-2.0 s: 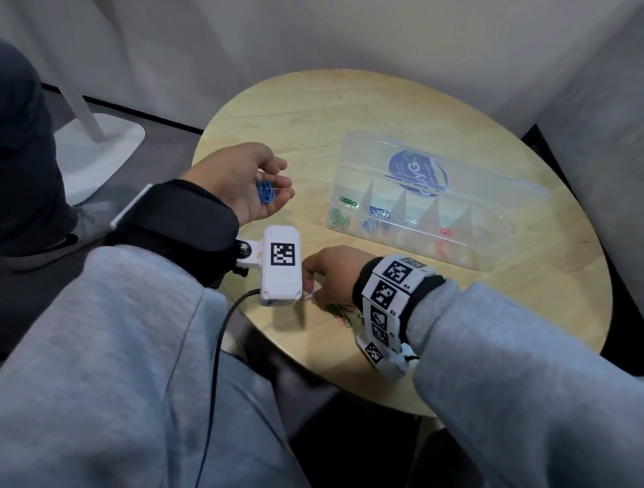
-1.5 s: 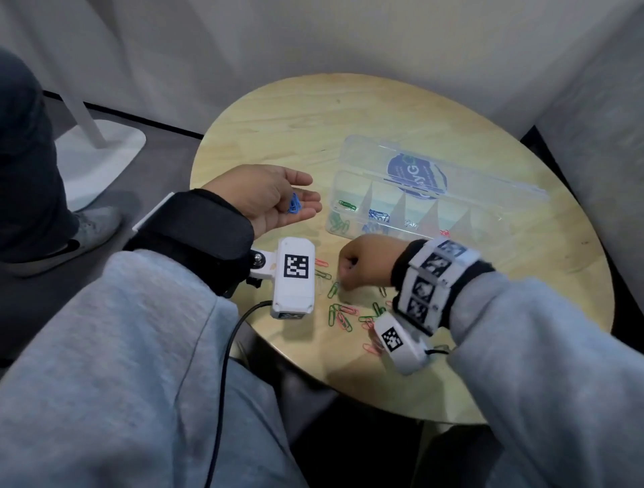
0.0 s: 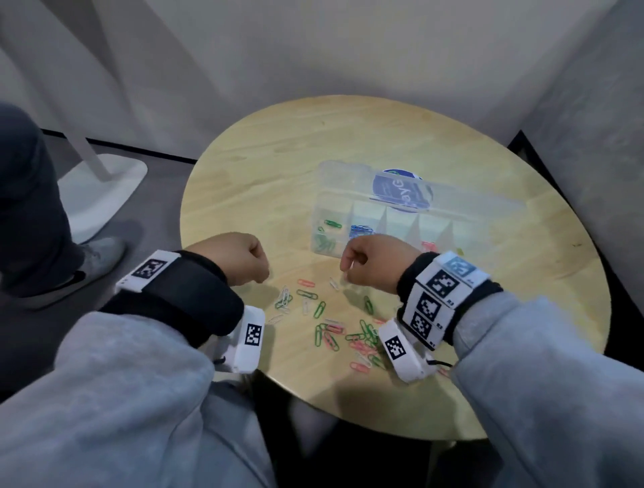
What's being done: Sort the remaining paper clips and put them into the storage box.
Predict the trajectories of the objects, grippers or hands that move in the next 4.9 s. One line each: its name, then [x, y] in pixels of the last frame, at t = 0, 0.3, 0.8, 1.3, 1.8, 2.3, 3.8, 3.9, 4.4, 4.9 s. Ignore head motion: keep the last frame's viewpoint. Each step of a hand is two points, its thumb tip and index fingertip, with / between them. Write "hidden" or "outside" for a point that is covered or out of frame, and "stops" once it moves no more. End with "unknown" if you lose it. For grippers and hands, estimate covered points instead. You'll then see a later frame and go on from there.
bunch of white paper clips: hidden hidden hidden [264, 256] [267, 269] [270, 281] [277, 280] [283, 276] [306, 272] hidden
bunch of white paper clips: hidden hidden hidden hidden hidden hidden hidden hidden [433, 309] [464, 313]
left hand: [263, 274]/[265, 272] [276, 319]/[263, 309] [285, 299]/[276, 296] [264, 248]/[281, 246] [287, 292]/[271, 293] [286, 280]/[279, 280] [294, 275]/[292, 279] [298, 269]/[296, 270] [314, 268]/[317, 255] [370, 355]/[381, 353]
right hand: [347, 271]/[342, 269] [339, 294]/[324, 279] [351, 300]/[331, 285] [339, 293]/[336, 294] [311, 302]/[311, 295] [328, 307]/[324, 307] [337, 325]/[341, 322] [342, 321]/[346, 318] [418, 303]/[416, 292] [460, 300]/[464, 303]

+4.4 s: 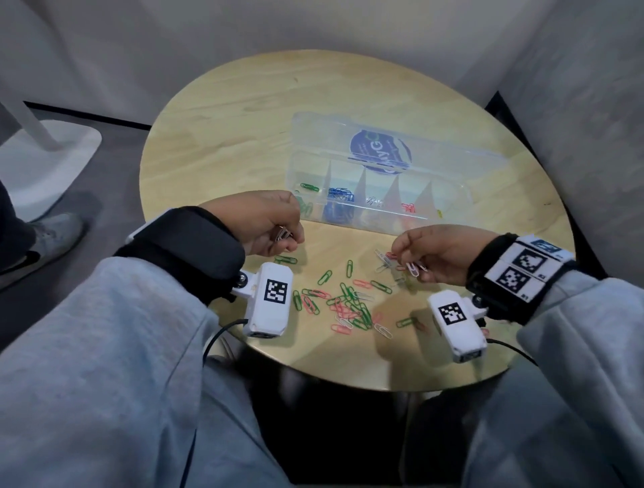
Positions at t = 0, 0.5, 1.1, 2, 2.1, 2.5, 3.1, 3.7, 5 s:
bunch of white paper clips: [414, 268] [444, 271] [455, 268] [473, 263] [483, 259] [468, 274] [433, 276] [429, 280] hidden
left hand: [292, 231]/[294, 216] [353, 317]/[363, 314] [354, 320]/[357, 313] [342, 311]/[345, 313] [343, 309]/[347, 309] [351, 316]/[358, 303] [355, 326]/[363, 315] [360, 306]/[364, 311] [366, 298]/[360, 289]
right hand: [399, 263]/[397, 252] [440, 258]/[444, 260] [400, 313]/[399, 310] [437, 256]/[454, 253] [448, 253]/[467, 249] [434, 269]/[449, 266] [423, 269]/[426, 267] [417, 274]/[422, 272] [386, 273]/[376, 248]

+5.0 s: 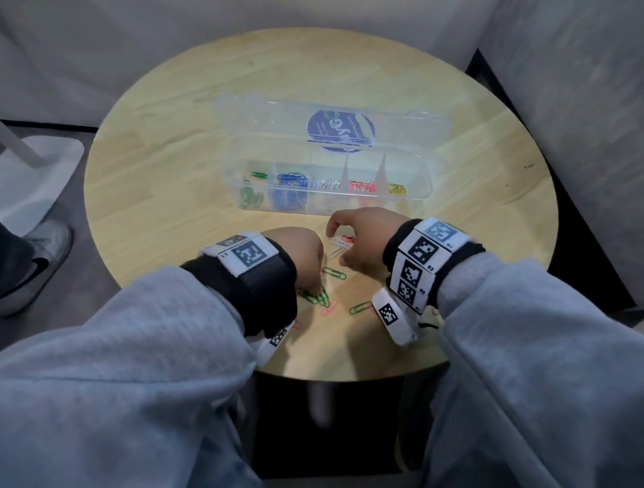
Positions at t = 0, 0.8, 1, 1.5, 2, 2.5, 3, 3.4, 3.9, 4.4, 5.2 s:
bunch of white paper clips: hidden [297, 233] [290, 217] [283, 215] hidden hidden hidden [286, 194] [294, 173] hidden hidden
bunch of white paper clips: hidden hidden [387, 225] [396, 232] [414, 225] [432, 217] [451, 209] [394, 184] hidden hidden hidden
left hand: [317, 285]/[313, 277] [317, 231]/[308, 219] [310, 209]/[325, 200] [297, 209]/[311, 209] [321, 236]/[323, 235] [364, 243]/[343, 248] [367, 253]/[345, 252] [300, 183]/[306, 186] [307, 164]/[311, 154] [345, 156]/[357, 143] [366, 267]/[376, 247]
right hand: [339, 257]/[329, 232] [347, 264]/[358, 265] [374, 216]/[375, 221] [366, 224]/[380, 220] [365, 289]/[357, 285] [430, 220]/[445, 213] [423, 203]/[426, 194] [382, 182]/[375, 177] [347, 155]/[334, 157] [431, 205]/[428, 211] [445, 271]/[415, 249]

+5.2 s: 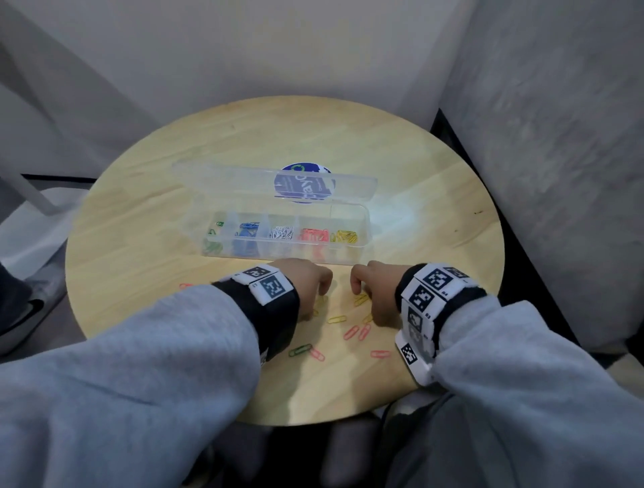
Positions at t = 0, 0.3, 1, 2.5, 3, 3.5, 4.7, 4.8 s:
bunch of yellow paper clips: hidden hidden hidden [179, 253] [161, 258] hidden [274, 240] [282, 232]
bunch of yellow paper clips: hidden hidden hidden hidden hidden [354, 272] [357, 215] hidden
left hand: [309, 311]/[322, 291] [319, 304]/[322, 294] [320, 268]/[314, 270] [178, 234]/[202, 235] [164, 242]/[182, 237] [207, 264]/[220, 266] [274, 204]/[290, 225] [286, 198]/[300, 219]
right hand: [385, 315]/[358, 293] [375, 308]/[356, 295] [371, 297]/[365, 298] [366, 307]/[350, 300] [358, 321]/[353, 317] [356, 277]/[340, 269] [361, 221]/[365, 217] [361, 220]/[355, 219]

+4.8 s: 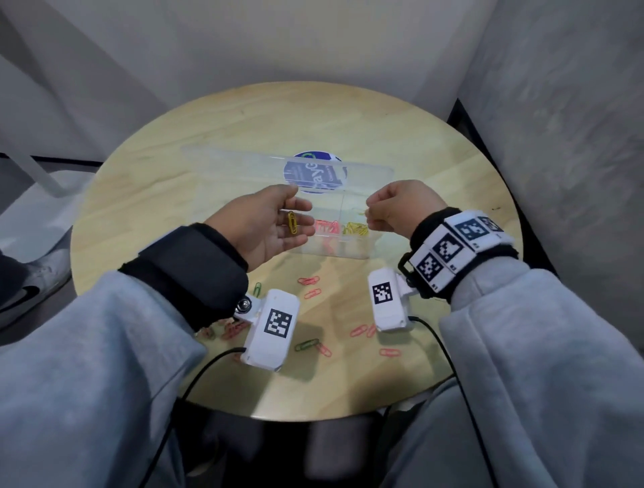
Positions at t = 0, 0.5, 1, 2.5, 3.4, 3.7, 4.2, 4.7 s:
bunch of yellow paper clips: [292, 222] [353, 210] hidden hidden hidden hidden hidden hidden
bunch of pink paper clips: hidden hidden hidden [352, 331] [365, 271] hidden hidden hidden
left hand: [297, 186]/[311, 209] [368, 197]/[378, 193] [305, 286]/[299, 279] [309, 302]/[291, 297] [305, 283]/[309, 275] [286, 263]/[304, 263] [317, 345]/[330, 336] [319, 315]/[315, 308]
right hand: [374, 213]/[368, 211] [389, 232]/[381, 233] [380, 296]/[381, 279] [356, 333]/[349, 330] [364, 278]/[355, 271] [378, 280]/[372, 275] [383, 352]/[395, 348] [381, 324]/[385, 325]

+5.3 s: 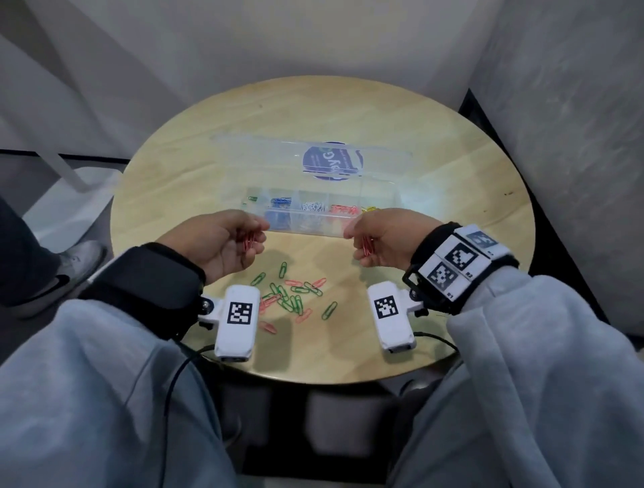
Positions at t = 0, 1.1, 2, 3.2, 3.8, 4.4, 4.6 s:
bunch of pink paper clips: [367, 244] hidden [313, 262] hidden [331, 288] hidden hidden
left hand: [253, 226]/[265, 227] [268, 300]/[269, 297] [264, 253]/[258, 251] [243, 287]/[233, 280] [241, 305]/[246, 299] [244, 311]/[247, 303] [249, 312]/[250, 306]
right hand: [349, 232]/[348, 236] [328, 282]/[330, 278] [284, 251]/[302, 251] [300, 276]/[307, 272] [320, 279]/[310, 282] [309, 316]/[300, 316] [310, 313]/[306, 315]

